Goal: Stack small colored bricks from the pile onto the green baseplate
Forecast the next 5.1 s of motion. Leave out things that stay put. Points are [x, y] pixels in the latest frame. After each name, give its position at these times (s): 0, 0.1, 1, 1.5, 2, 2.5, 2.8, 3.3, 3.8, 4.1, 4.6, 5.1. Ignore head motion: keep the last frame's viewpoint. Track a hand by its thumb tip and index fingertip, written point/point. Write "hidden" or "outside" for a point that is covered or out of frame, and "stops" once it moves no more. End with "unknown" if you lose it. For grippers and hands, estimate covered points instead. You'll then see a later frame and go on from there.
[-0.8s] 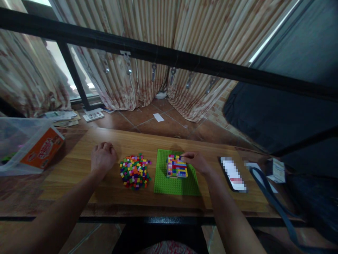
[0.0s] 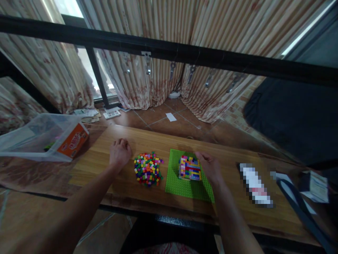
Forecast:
small dark toy brick: hidden hidden hidden hidden [162, 179] [161, 179] [161, 179] [162, 178] [162, 181] [162, 182] [202, 163] [199, 158]
right hand: [195, 153]/[193, 156] [193, 154]/[191, 158] [165, 182]/[159, 178] [162, 179]/[159, 182] [164, 182]/[160, 182] [164, 183]/[158, 181] [164, 183]/[158, 181] [165, 183]/[159, 179] [164, 184]/[160, 182] [164, 184]/[160, 183] [204, 164]/[200, 163] [200, 159]/[196, 157]

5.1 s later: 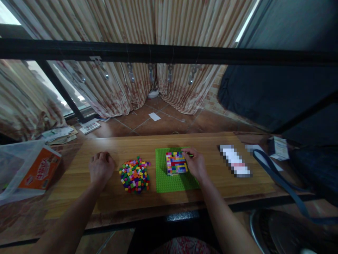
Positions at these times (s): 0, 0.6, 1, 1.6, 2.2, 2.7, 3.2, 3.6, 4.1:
right hand: [184, 153]/[180, 152] [183, 153]/[180, 153] [182, 154]/[179, 153] [182, 154]/[179, 153] [182, 154]/[178, 153] [182, 148]/[176, 152] [180, 149]/[176, 154] [178, 149]/[175, 155] [176, 148]/[175, 157]

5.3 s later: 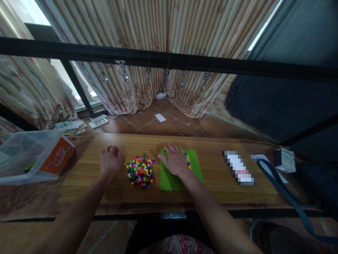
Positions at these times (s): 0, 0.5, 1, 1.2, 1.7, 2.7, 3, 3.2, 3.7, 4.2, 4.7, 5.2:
small green brick: hidden hidden hidden hidden hidden [154, 170] [152, 172] [156, 171] [189, 154] stops
right hand: [159, 153]/[164, 147] [155, 175]/[149, 175] [153, 178]/[150, 174] [152, 177]/[150, 177] [157, 174]/[152, 172] [156, 173]/[151, 173] [153, 174]/[150, 175] [158, 171]/[156, 172] [190, 153]/[189, 154] stops

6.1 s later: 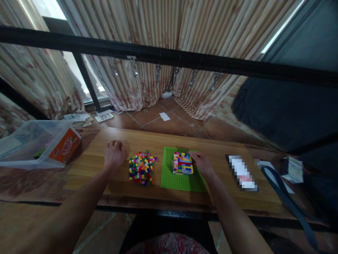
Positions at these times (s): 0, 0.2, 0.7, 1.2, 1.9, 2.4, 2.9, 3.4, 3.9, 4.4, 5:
small colored brick: hidden hidden hidden [153, 179] [190, 166] [191, 157] [191, 157] stops
right hand: [189, 151]/[185, 155] [190, 152]/[189, 153] [154, 185]/[151, 181] [155, 181]/[152, 182] [191, 169]/[188, 167] [192, 156]/[191, 157] [190, 156]/[191, 157] [190, 156]/[191, 158] [191, 156]/[191, 157] [191, 151]/[188, 154] [189, 151]/[187, 154]

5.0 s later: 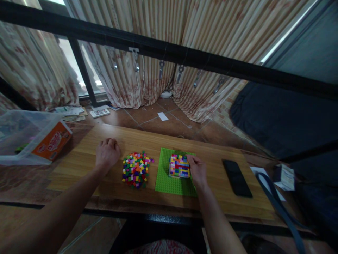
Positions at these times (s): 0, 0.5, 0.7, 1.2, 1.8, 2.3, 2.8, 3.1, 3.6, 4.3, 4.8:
small yellow brick: hidden hidden hidden hidden hidden [157, 182] [188, 162] [187, 160] stops
right hand: [187, 155]/[185, 157] [195, 154]/[187, 156] [189, 156]/[184, 157] [186, 160]/[184, 159] [147, 181]/[144, 184] [158, 183]/[155, 184] [189, 164]/[187, 162] [188, 161]/[185, 161] [186, 159]/[187, 158] [187, 156]/[186, 157] [186, 155]/[185, 158]

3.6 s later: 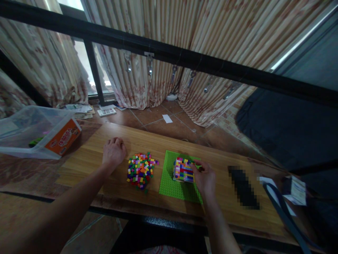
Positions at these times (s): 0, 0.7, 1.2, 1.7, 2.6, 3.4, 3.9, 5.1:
small dark green brick: [146, 192] [146, 192] [146, 192] [146, 192] [146, 193] [191, 172] [189, 162] [193, 165]
right hand: [192, 163]/[193, 162] [193, 160]/[192, 160] [192, 159]/[190, 161] [196, 170]/[194, 168] [150, 194]/[146, 194] [192, 173]/[191, 171] [190, 164]/[189, 163] [193, 165]/[197, 159]

